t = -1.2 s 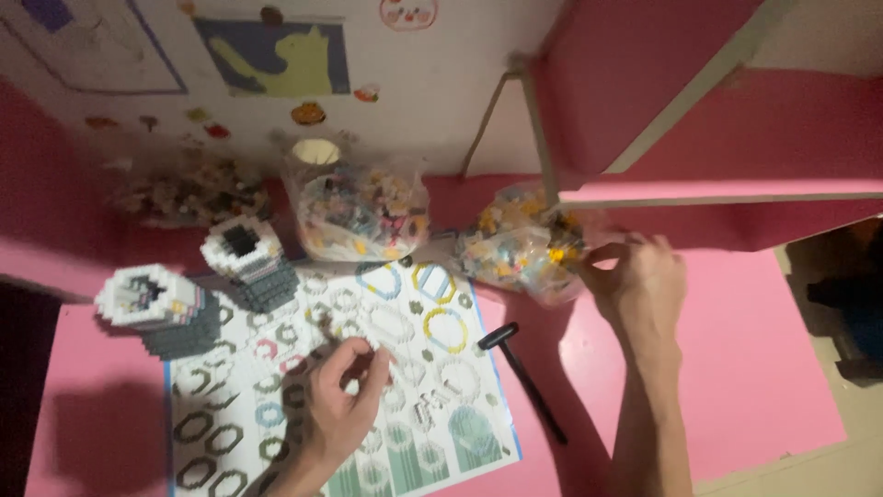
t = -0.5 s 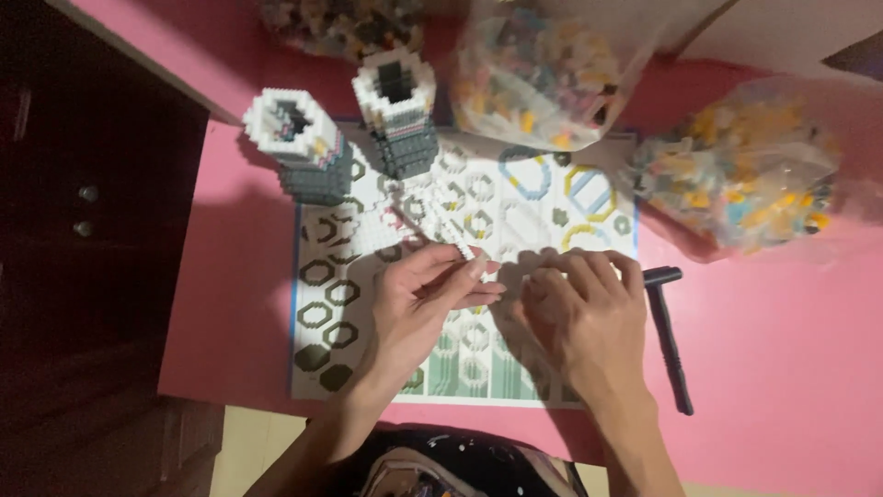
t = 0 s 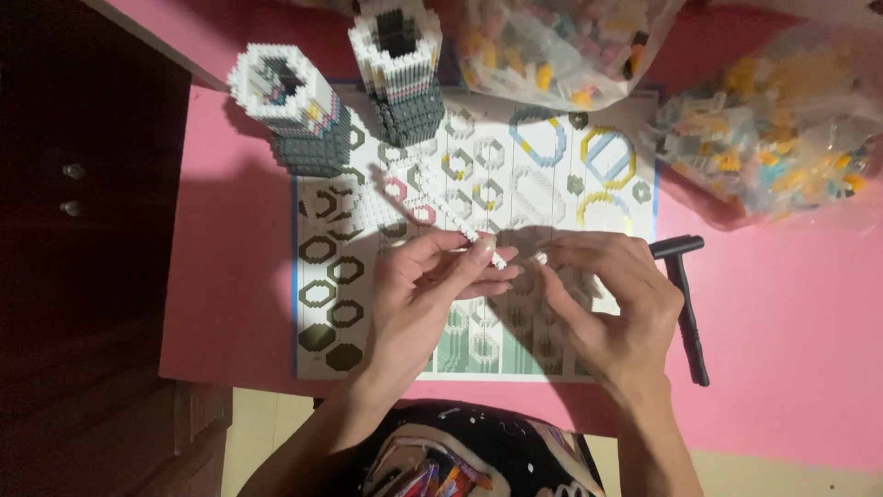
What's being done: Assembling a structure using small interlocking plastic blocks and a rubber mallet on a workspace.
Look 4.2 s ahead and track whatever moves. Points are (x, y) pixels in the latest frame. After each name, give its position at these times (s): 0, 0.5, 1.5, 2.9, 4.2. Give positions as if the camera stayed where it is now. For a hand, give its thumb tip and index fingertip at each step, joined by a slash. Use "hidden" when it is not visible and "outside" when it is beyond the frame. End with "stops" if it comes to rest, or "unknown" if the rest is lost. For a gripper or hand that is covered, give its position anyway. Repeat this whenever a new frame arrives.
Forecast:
white block assembly with a long thin arm: (422, 193) (423, 195) (418, 197) (415, 209) (383, 216)
small white block: (541, 257) (532, 280) (513, 287) (508, 294) hidden
left hand: (490, 245)/(498, 251) (486, 262)/(491, 264) (487, 284)/(484, 270) (479, 289)/(477, 309) (437, 273)/(449, 263)
right hand: (536, 261)/(542, 261) (526, 288)/(540, 284) (502, 301)/(517, 287) (517, 303)/(513, 293) (521, 285)/(521, 261)

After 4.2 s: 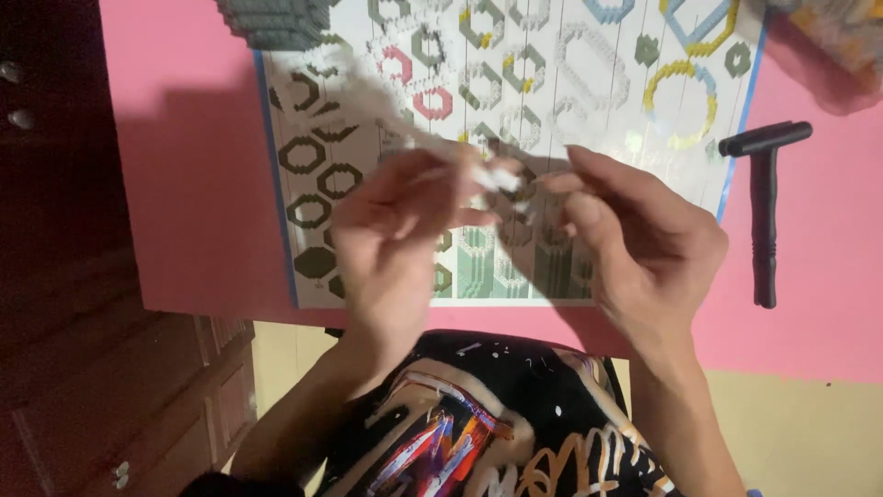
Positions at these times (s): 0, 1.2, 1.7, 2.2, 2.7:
white block assembly with a long thin arm: (379, 104) (387, 85) (407, 93) (415, 95) (423, 98)
left hand: (461, 187)/(476, 172) (479, 205)/(484, 185) (496, 208)/(490, 172) stops
right hand: (570, 198)/(571, 166) (538, 213)/(530, 195) (539, 208)/(527, 215) (537, 200)/(527, 209) (537, 200)/(528, 211)

